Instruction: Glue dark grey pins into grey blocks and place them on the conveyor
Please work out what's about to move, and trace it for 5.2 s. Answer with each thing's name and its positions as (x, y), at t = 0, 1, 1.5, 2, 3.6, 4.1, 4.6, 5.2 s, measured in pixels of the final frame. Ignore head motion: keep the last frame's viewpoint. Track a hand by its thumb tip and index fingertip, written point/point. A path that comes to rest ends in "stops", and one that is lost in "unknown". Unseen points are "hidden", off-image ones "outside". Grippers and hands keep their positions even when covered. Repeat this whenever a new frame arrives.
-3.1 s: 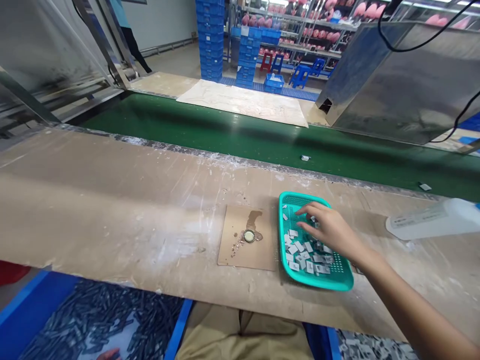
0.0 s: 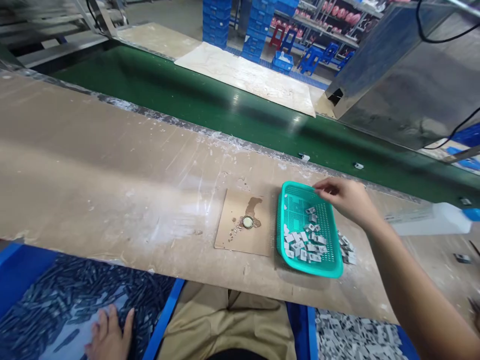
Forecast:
grey square block: hidden (309, 225) (264, 223) (244, 230) (325, 148) stops
dark grey pin: hidden (92, 342) (121, 344) (174, 324) (326, 171) stops
grey square block: hidden hidden hidden hidden hidden hidden (306, 205) (281, 214)
left hand: (130, 307)/(115, 305) (121, 318)/(115, 315) (135, 333)/(140, 311) (180, 321)/(188, 305) unknown
right hand: (317, 191)/(313, 191) (313, 225)/(309, 222) (265, 222)/(263, 217) (251, 227)/(250, 225) (310, 148)/(310, 148) (318, 212)/(307, 210) (304, 205)/(306, 207) (284, 217)/(274, 207)

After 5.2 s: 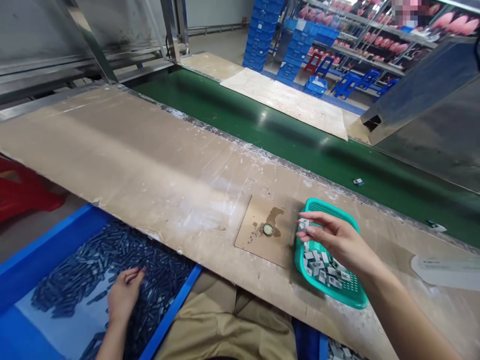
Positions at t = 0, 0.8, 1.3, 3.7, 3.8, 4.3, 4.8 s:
grey square block: (304, 224) (263, 231) (263, 245) (354, 186) stops
dark grey pin: (133, 277) (157, 277) (238, 255) (356, 189) stops
grey square block: hidden hidden hidden (334, 231) (327, 231) (271, 228) (264, 229)
dark grey pin: hidden hidden hidden hidden (130, 278) (155, 285) (179, 278)
left hand: (145, 269)/(139, 270) (169, 280)/(169, 273) (234, 259)/(234, 250) (132, 288)/(126, 280) (132, 287)/(129, 277) (165, 288)/(163, 281) (196, 282)/(201, 279)
right hand: (308, 225)/(298, 216) (272, 233)/(272, 231) (271, 249)/(275, 246) (327, 237)/(327, 228) (320, 232)/(313, 223) (275, 228)/(271, 221) (273, 232)/(267, 227)

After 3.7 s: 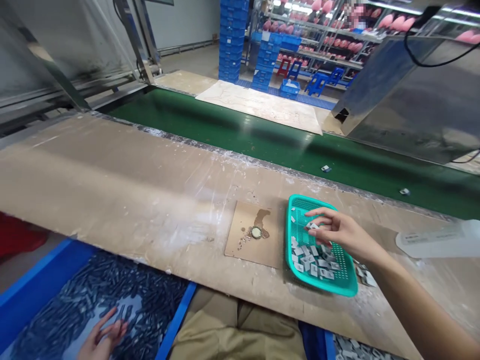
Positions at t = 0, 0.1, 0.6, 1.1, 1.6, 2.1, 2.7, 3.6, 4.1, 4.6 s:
grey square block: (312, 226) (304, 227) (254, 232) (248, 234) (245, 261) (239, 259) (245, 264) (304, 201) (337, 189) (337, 189)
dark grey pin: hidden (119, 311) (140, 313) (172, 301) (230, 262) (234, 257) (243, 253) (304, 195) (340, 192) (340, 192)
left hand: (125, 321)/(117, 314) (124, 320)/(120, 310) (153, 315)/(152, 307) (184, 302)/(191, 297) (243, 262)/(244, 253) (250, 259)/(248, 260) (248, 253)/(230, 250) (148, 294)/(135, 287) unknown
right hand: (308, 232)/(309, 223) (301, 229)/(296, 221) (261, 231)/(257, 225) (260, 236)/(254, 231) (256, 264)/(257, 254) (248, 264)/(248, 256) (259, 269)/(247, 253) (304, 197)/(305, 194) (327, 171)/(325, 171) (297, 244)/(292, 236)

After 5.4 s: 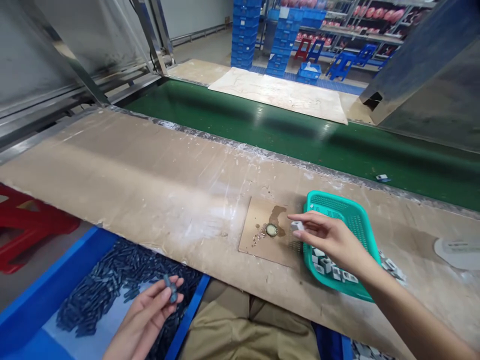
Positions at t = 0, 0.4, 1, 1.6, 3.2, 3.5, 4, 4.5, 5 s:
grey square block: (298, 226) (271, 229) (275, 238) (269, 256) (354, 169) stops
dark grey pin: (170, 288) (204, 300) (248, 257) (271, 252) (355, 173) stops
grey square block: hidden hidden hidden hidden hidden (315, 240) (323, 243) (274, 228) (272, 229)
dark grey pin: hidden hidden hidden hidden hidden (167, 288) (157, 280) (183, 291) (203, 286)
left hand: (175, 291)/(174, 280) (216, 300)/(221, 305) (248, 261)/(249, 253) (270, 256)/(267, 246) (166, 282)/(168, 279) (177, 284)/(173, 282) (159, 285)/(156, 280) (184, 292)/(189, 284) (207, 287)/(212, 281)
right hand: (294, 232)/(288, 221) (277, 231)/(270, 227) (277, 242)/(280, 235) (273, 261)/(277, 254) (341, 193)/(342, 189) (312, 247)/(307, 239) (322, 245)/(320, 244) (277, 231)/(274, 227) (275, 234)/(273, 228)

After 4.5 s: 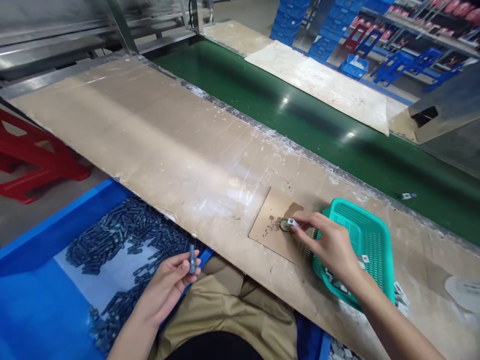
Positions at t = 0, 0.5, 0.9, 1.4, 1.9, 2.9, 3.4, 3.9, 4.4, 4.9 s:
grey square block: (292, 222) (285, 222) (298, 252) (292, 248) (299, 256) (285, 248) (287, 259) (295, 272) (295, 256) (310, 229)
dark grey pin: (192, 259) (210, 258) (277, 244) (283, 242) (295, 246) (291, 244) (285, 251) (285, 263) (281, 251) (300, 228)
left hand: (194, 261)/(197, 254) (219, 262)/(221, 257) (284, 248)/(279, 237) (293, 254)/(288, 242) (300, 250)/(280, 243) (290, 256)/(286, 231) (286, 265)/(287, 247) (287, 270)/(287, 266) (288, 261)/(282, 251) (264, 233)/(259, 225)
right hand: (295, 226)/(291, 222) (293, 229)/(291, 222) (304, 258)/(304, 250) (296, 258)/(302, 255) (315, 264)/(292, 249) (288, 252)/(282, 220) (279, 272)/(273, 249) (283, 279)/(278, 257) (280, 271)/(286, 248) (313, 230)/(305, 227)

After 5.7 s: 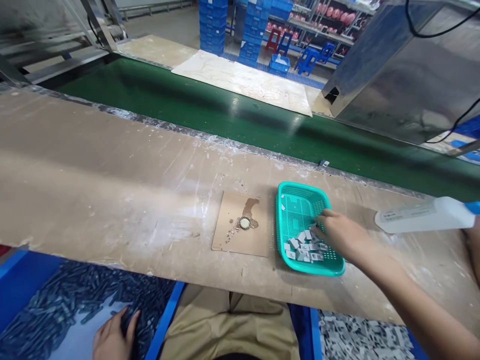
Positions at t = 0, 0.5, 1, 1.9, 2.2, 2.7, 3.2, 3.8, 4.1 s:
grey square block: hidden hidden hidden (325, 221) (334, 233) (344, 238) (328, 235) (247, 222) (246, 225)
dark grey pin: hidden (124, 316) (127, 313) (128, 312) (129, 313) (116, 317) (140, 307) (185, 289) (194, 277)
left hand: (138, 316)/(132, 309) (134, 316)/(128, 313) (136, 314)/(129, 312) (137, 311)/(130, 312) (138, 311)/(133, 309) (115, 312)/(114, 309) unknown
right hand: (316, 225)/(316, 228) (322, 222)/(311, 219) (327, 228)/(311, 227) (328, 220)/(318, 213) (339, 237)/(328, 226) (350, 241)/(325, 233) (322, 234)/(313, 229) (249, 225)/(243, 220) (248, 227)/(242, 223)

